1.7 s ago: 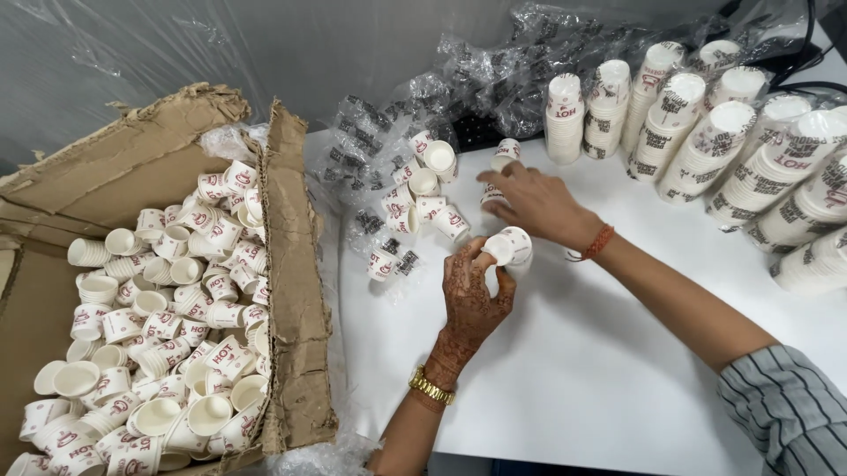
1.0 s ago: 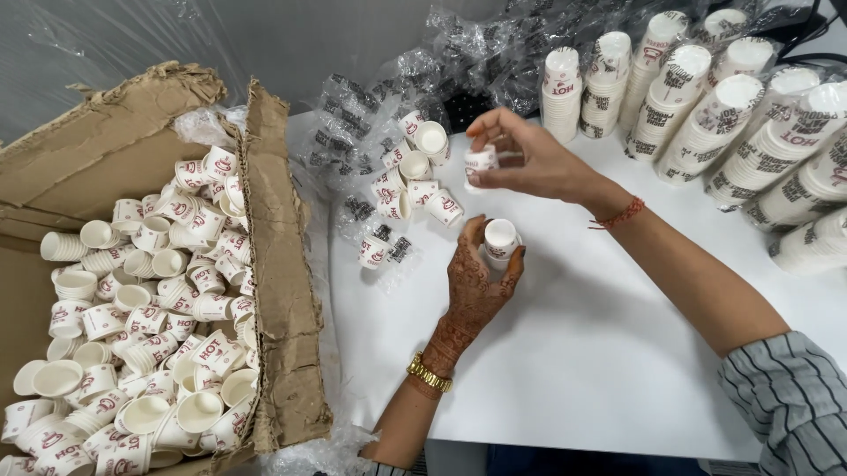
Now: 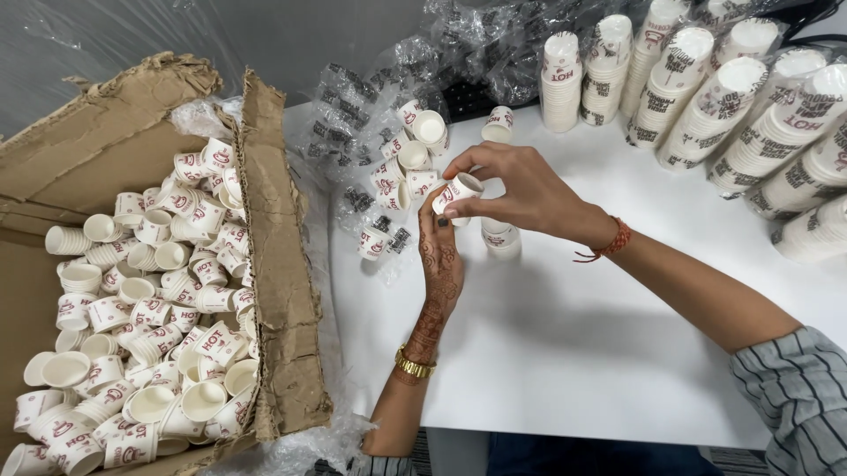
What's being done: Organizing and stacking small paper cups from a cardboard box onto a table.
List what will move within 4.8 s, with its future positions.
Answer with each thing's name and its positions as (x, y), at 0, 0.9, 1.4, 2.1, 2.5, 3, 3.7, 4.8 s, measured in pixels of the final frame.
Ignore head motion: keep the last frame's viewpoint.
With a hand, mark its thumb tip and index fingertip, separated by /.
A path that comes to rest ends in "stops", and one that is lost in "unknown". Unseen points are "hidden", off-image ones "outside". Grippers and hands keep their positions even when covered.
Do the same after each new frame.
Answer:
stack of paper cups: (500, 238) (506, 228) (561, 288) (501, 212) (491, 229) (487, 242) (474, 242) (482, 241)
small paper cup: (457, 196) (488, 221) (508, 223) hidden hidden hidden hidden hidden
small paper cup: (439, 199) (439, 199) (439, 199) (449, 206) (450, 209) (478, 222) hidden hidden
small paper cup: (498, 126) (498, 126) (498, 126) (498, 126) (498, 126) (498, 126) hidden (477, 227)
left hand: (446, 216)/(439, 188) (505, 247)/(485, 224) (519, 243)/(496, 217) (452, 220)/(437, 202) (450, 228)/(425, 204) (486, 236)/(464, 205) (490, 248)/(477, 208) (380, 228)/(360, 212)
right hand: (449, 219)/(449, 183) (527, 261)/(494, 159) (533, 251)/(494, 203) (499, 246)/(508, 180) (516, 263)/(497, 209) (509, 257)/(496, 212) (479, 157)/(490, 128) (481, 264)/(476, 238)

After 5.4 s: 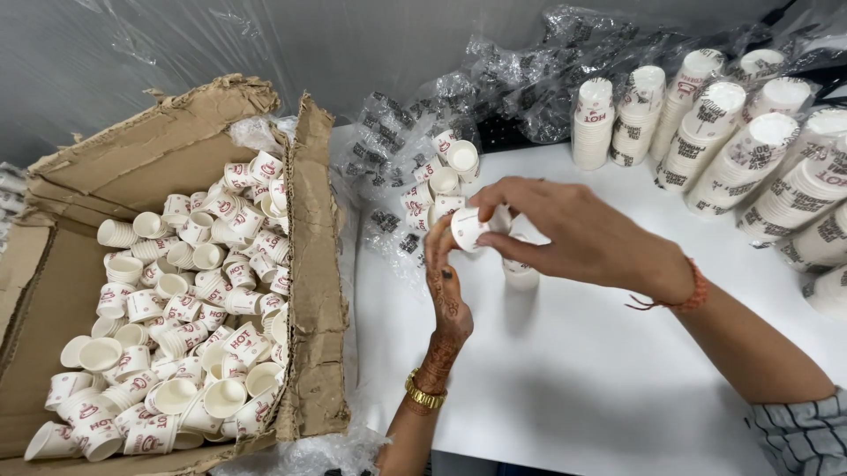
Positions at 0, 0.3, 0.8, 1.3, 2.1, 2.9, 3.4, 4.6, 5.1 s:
clear printed plastic sleeve: (408, 243) (408, 243) (408, 243) (408, 243) (408, 243) (408, 243) (408, 243) (432, 216) (474, 213)
small paper cup: (465, 218) (466, 222) (487, 222) hidden hidden hidden hidden hidden hidden
small paper cup: (447, 206) (447, 206) (447, 217) (448, 228) (511, 247) hidden hidden hidden hidden
small paper cup: hidden hidden hidden (483, 215) (483, 215) (497, 167) (504, 242) hidden hidden
small paper cup: (420, 217) (420, 217) (420, 217) (420, 217) (420, 217) (451, 220) (455, 234) (501, 255) hidden
left hand: (443, 250)/(443, 229) (475, 248)/(468, 211) (473, 249)/(448, 215) (464, 245)/(445, 211) (528, 271)/(507, 239) (450, 239)/(452, 239) (443, 258)/(446, 251) (442, 239)/(432, 228) (452, 256)/(449, 244)
right hand: (483, 251)/(480, 216) (502, 264)/(502, 247) (483, 240)/(483, 215) (507, 268)/(510, 238) (487, 202)/(472, 197) (504, 190)/(501, 156) (492, 267)/(496, 210) (496, 292)/(507, 271) (500, 291)/(491, 268)

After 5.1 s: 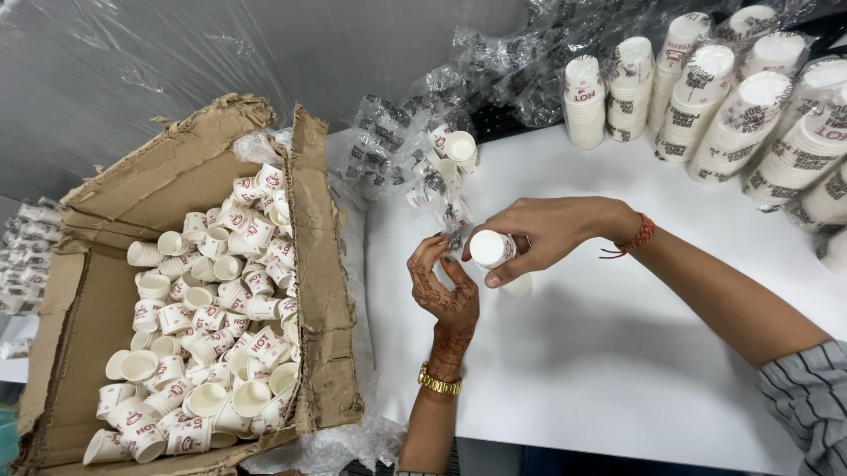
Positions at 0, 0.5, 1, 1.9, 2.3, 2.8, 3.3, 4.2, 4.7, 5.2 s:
stack of paper cups: (500, 258) (496, 262) (503, 266) (525, 279) stops
clear printed plastic sleeve: (447, 216) (449, 231) (469, 258) (447, 238) (450, 224) (469, 231) (492, 218) (437, 199) (420, 196) (426, 211)
left hand: (447, 254)/(443, 242) (465, 271)/(447, 261) (477, 279)/(460, 277) (463, 279)/(453, 278) (455, 279)/(435, 251) (445, 240)/(422, 224) (463, 243)/(447, 225) (442, 242)/(437, 242) (450, 246)/(446, 247) (459, 252)/(433, 243)
right hand: (493, 286)/(486, 261) (498, 294)/(508, 271) (479, 313)/(446, 232) (485, 256)/(482, 246) (478, 258)/(462, 251) (486, 219)/(487, 196) (498, 223)/(508, 209) (476, 238)/(456, 227) (470, 233)/(460, 218) (471, 231)/(468, 222)

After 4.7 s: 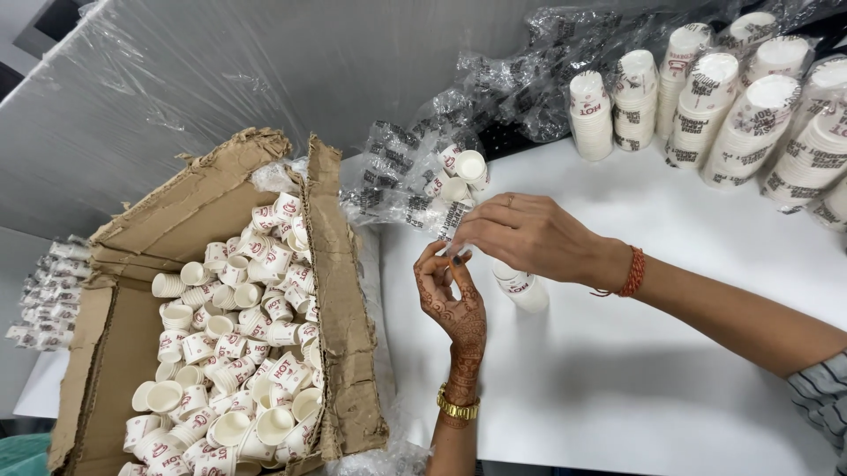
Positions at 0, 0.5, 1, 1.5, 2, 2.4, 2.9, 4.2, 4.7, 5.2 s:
stack of paper cups: (523, 287) (523, 287) (523, 287) (523, 287) (523, 287) hidden hidden (510, 289) (496, 287) (502, 284)
clear printed plastic sleeve: (423, 212) (429, 226) (439, 223) (449, 226) (468, 246) (459, 258) (466, 256) (499, 254) (494, 261) (499, 265)
left hand: (458, 258)/(454, 259) (467, 263)/(442, 257) (462, 273)/(444, 256) (485, 272)/(481, 265) (519, 288)/(498, 271) (508, 299)/(493, 292) (506, 298)/(491, 292) (505, 296)/(500, 285) (506, 310)/(499, 300) (505, 318)/(502, 315)
right hand: (476, 244)/(464, 230) (476, 242)/(473, 233) (479, 262)/(473, 234) (510, 239)/(507, 235) (529, 266)/(524, 261) (520, 280)/(516, 272) (530, 279)/(523, 271) (522, 277)/(527, 270) (525, 298)/(518, 287) (534, 305)/(539, 295)

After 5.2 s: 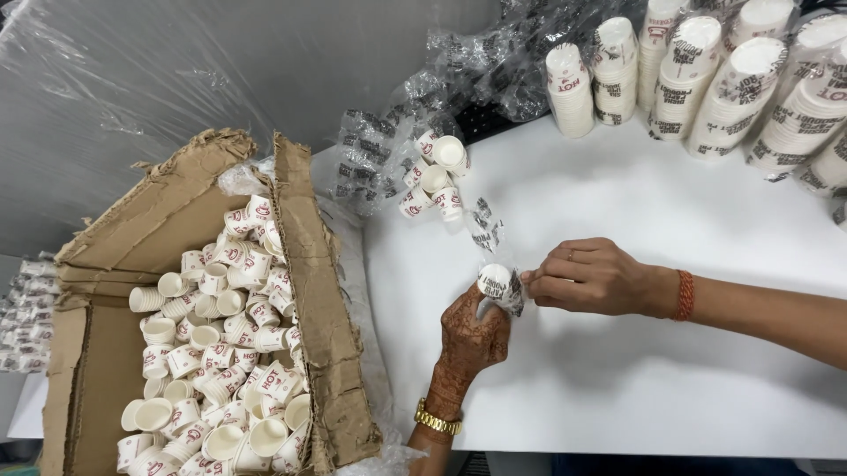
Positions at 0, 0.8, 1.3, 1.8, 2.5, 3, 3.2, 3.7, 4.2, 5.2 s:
stack of paper cups: (496, 286) (509, 273) (517, 280) (526, 286) (532, 291) (547, 286) (542, 290) (530, 253) (557, 243) (566, 247)
clear printed plastic sleeve: (492, 258) (502, 255) (509, 264) (524, 271) (528, 287) (538, 286) (534, 289) (525, 253) (555, 244) (562, 247)
left hand: (503, 311)/(500, 309) (504, 311)/(490, 272) (494, 299)/(510, 302) (502, 304)/(503, 303) (528, 311)/(511, 287) (526, 314)/(487, 274) (557, 312)/(520, 280) (546, 279)/(531, 259) (585, 325)/(595, 305) (562, 288)/(565, 263)
right hand: (531, 298)/(536, 287) (542, 271)/(527, 232) (533, 259)/(522, 252) (544, 267)/(545, 261) (572, 288)/(548, 264) (557, 313)/(533, 251) (555, 317)/(535, 259) (558, 306)/(548, 233) (563, 269)/(585, 211) (578, 297)/(578, 274)

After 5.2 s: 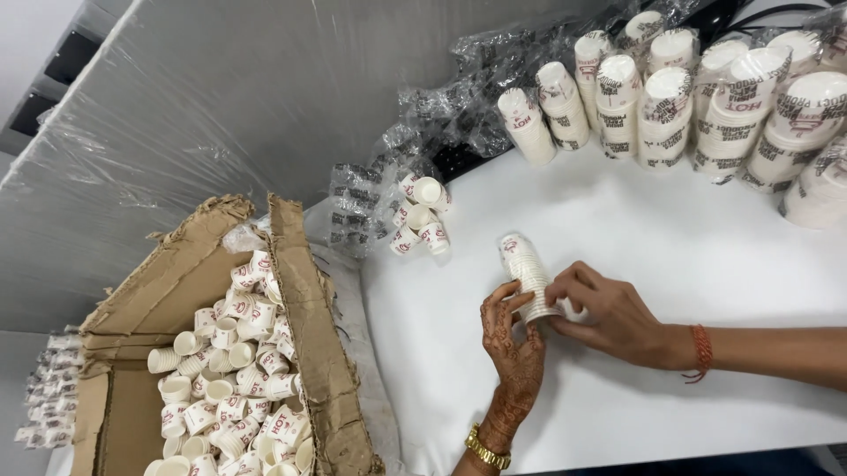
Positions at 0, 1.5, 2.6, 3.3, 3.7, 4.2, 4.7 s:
stack of paper cups: (527, 278) (554, 153) (562, 140) stops
clear printed plastic sleeve: (527, 278) (554, 153) (562, 140) stops
small paper cup: hidden hidden hidden (421, 223) (439, 229) (445, 232) (418, 263)
small paper cup: hidden (399, 250) (399, 250) (393, 257) (390, 260) (382, 267) (393, 279)
left hand: (534, 317)/(532, 292) (585, 338)/(552, 298) (562, 318)/(544, 297) (416, 248)/(391, 238) (403, 251)/(385, 237) (399, 258)/(376, 254) (407, 274)/(401, 256)
right hand: (549, 323)/(547, 301) (541, 188)/(575, 141) (542, 212)/(558, 162) (440, 249)/(416, 203) (436, 254)/(433, 209) (434, 244)/(437, 223) (428, 274)/(419, 246)

